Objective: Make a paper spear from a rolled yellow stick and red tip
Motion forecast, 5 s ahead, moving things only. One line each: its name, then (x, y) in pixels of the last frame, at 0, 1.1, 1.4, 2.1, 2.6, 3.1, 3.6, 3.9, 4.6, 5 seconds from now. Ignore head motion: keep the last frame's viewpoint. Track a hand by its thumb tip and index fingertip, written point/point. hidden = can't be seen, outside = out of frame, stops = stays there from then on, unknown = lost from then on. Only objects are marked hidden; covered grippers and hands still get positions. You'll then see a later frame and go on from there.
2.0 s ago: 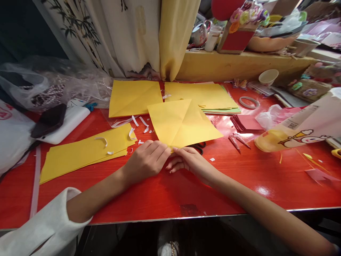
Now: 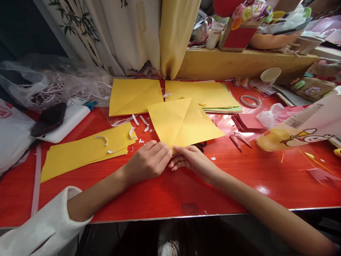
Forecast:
creased yellow paper square: (182, 122) (183, 122) (181, 122) (186, 124) (182, 123) (177, 122) (178, 122) (179, 122) (177, 123) (175, 122)

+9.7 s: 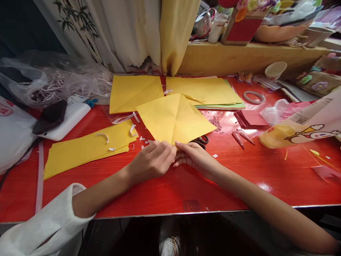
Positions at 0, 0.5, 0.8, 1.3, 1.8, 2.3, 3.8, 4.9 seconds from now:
left hand: (170, 154)/(173, 147) (171, 154)/(172, 147) (172, 155)/(173, 148) (169, 148)/(166, 151) (169, 149)/(170, 148) stops

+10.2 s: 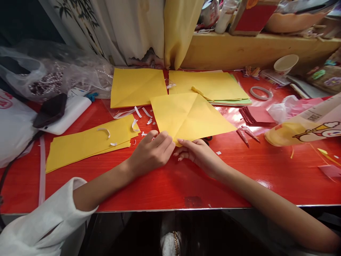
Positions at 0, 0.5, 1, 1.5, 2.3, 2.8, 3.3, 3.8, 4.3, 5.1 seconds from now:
left hand: (170, 145)/(169, 144) (169, 143)/(169, 141) (170, 143)/(173, 139) (170, 144)/(171, 143) (169, 144)/(171, 143) (169, 145)/(170, 144) (170, 145)/(172, 144) (171, 148)/(173, 145) (174, 148)/(173, 143) (177, 147)/(175, 144)

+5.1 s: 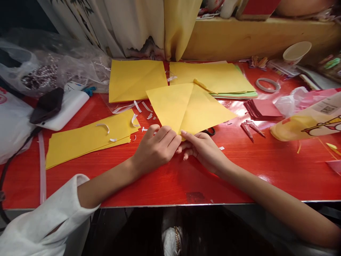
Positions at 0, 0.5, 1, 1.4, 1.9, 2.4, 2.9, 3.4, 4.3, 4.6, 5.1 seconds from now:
right hand: (183, 131)/(183, 144) (184, 130)/(181, 145) (182, 131)/(181, 145) (183, 132)/(184, 145) (181, 133)/(180, 147) (182, 133)/(182, 147) (182, 132)/(185, 146) (180, 132)/(183, 147) (186, 128)/(178, 139) (186, 127)/(182, 142) (186, 127)/(177, 138)

